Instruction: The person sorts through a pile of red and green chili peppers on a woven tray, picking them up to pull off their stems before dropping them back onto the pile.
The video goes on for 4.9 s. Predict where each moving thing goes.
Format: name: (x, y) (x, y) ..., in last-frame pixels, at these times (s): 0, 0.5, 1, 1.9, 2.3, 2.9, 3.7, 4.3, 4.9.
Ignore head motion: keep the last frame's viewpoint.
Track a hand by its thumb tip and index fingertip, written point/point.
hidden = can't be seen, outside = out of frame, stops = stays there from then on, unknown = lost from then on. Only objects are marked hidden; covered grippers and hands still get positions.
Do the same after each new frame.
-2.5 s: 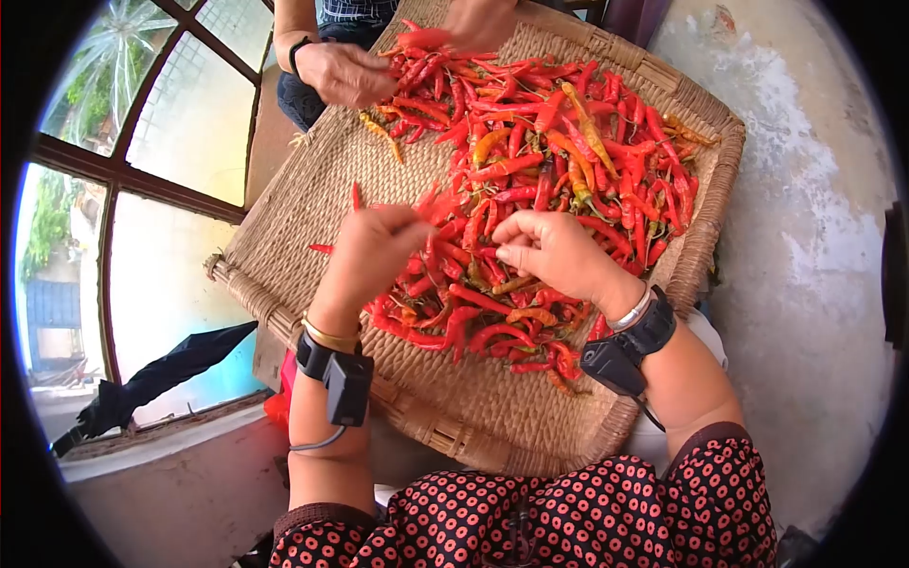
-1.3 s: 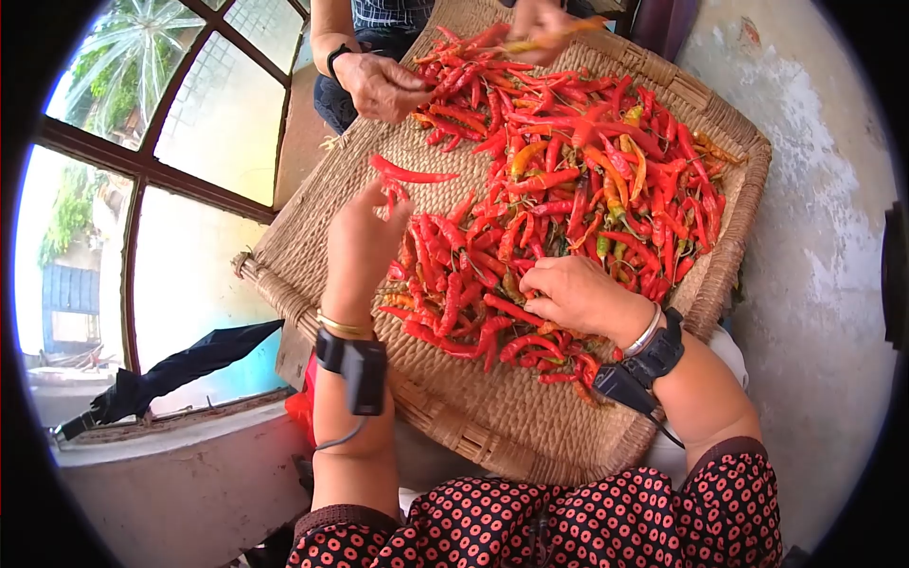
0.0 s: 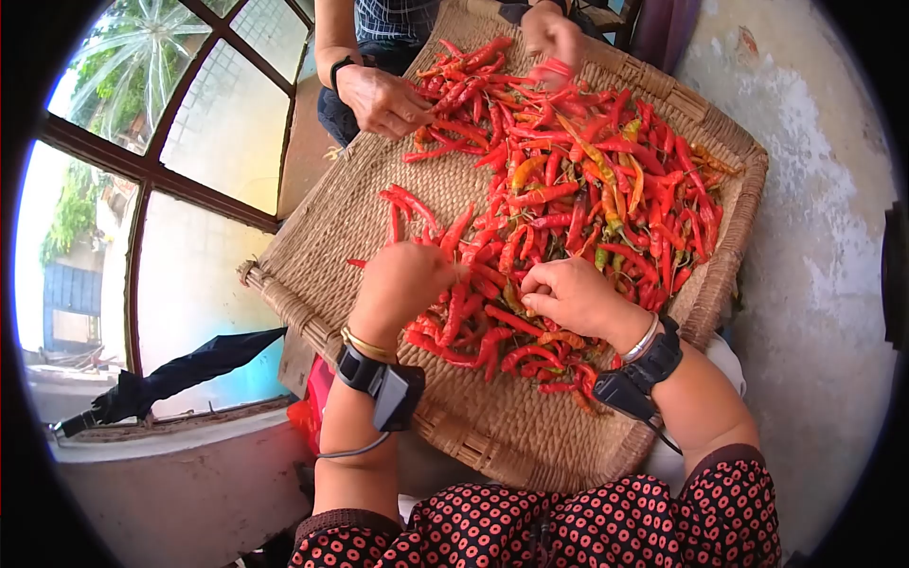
curved red chili pepper: (456, 305) (449, 305) (448, 196) stops
short red chili pepper: hidden hidden hidden hidden hidden hidden hidden (485, 232) (517, 255)
left hand: (462, 273)/(435, 272) (451, 275)/(455, 273) (408, 236)/(409, 232) (393, 198)/(383, 183) (448, 265)/(446, 251) (477, 261)/(465, 244) (491, 256)/(484, 209) (477, 249)/(470, 246) (514, 283)/(515, 257)

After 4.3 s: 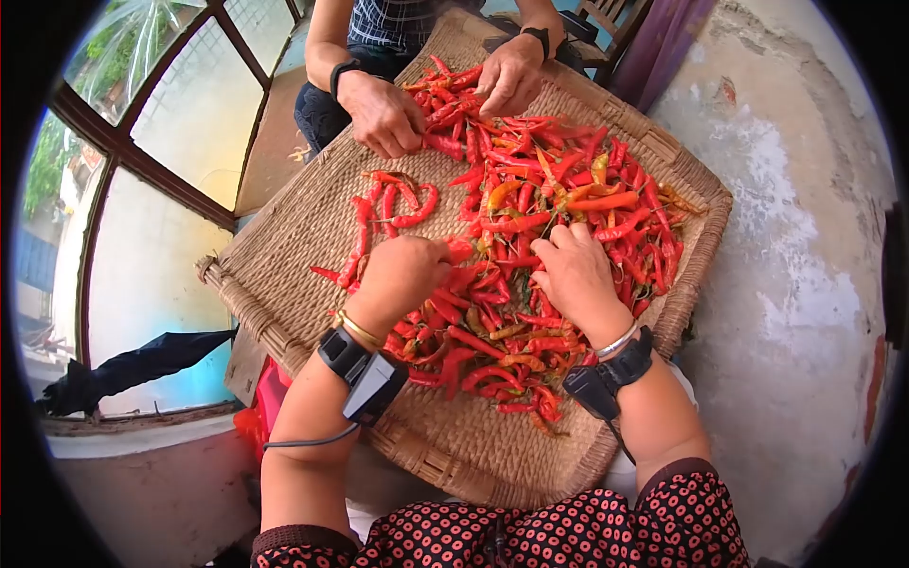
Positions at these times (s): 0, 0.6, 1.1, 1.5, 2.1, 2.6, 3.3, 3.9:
short red chili pepper: (456, 251) (489, 276) (417, 186) (387, 184) (407, 176) hidden hidden hidden
small red chili pepper: hidden hidden hidden hidden (465, 231) (481, 280) hidden hidden
yellow-green chili pepper: hidden hidden hidden hidden hidden hidden (502, 264) (413, 218)
left hand: (446, 268)/(439, 264) (484, 304)/(486, 278) (411, 210)/(406, 209) (400, 206)/(389, 174) (456, 252)/(457, 235) (491, 291)/(488, 274) (508, 302)/(510, 285) (388, 233)/(406, 244)
right hand: (540, 273)/(543, 251) (501, 296)/(513, 291) (540, 264)/(537, 248) (541, 260)/(539, 251) (559, 236)/(560, 220) (567, 242)/(586, 203) (510, 293)/(497, 252) (499, 319)/(493, 293)

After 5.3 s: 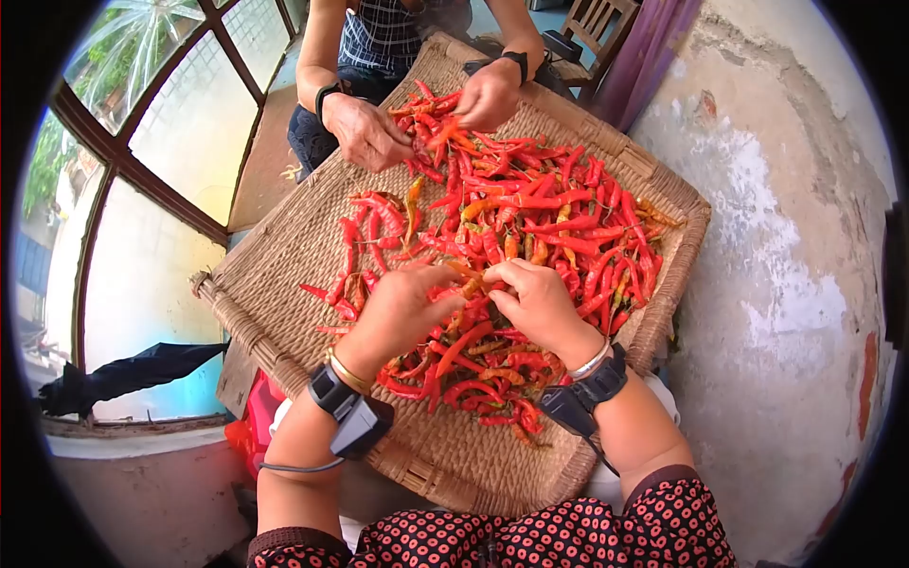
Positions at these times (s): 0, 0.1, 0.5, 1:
orange-red chili pepper: (466, 278) (466, 302) (427, 246) hidden
left hand: (461, 299)/(455, 273) (477, 317)/(475, 296) (437, 283)/(440, 282) (468, 306)/(466, 294)
right hand: (497, 293)/(490, 269) (487, 300)/(481, 285) (496, 287)/(491, 254) (489, 327)/(489, 307)

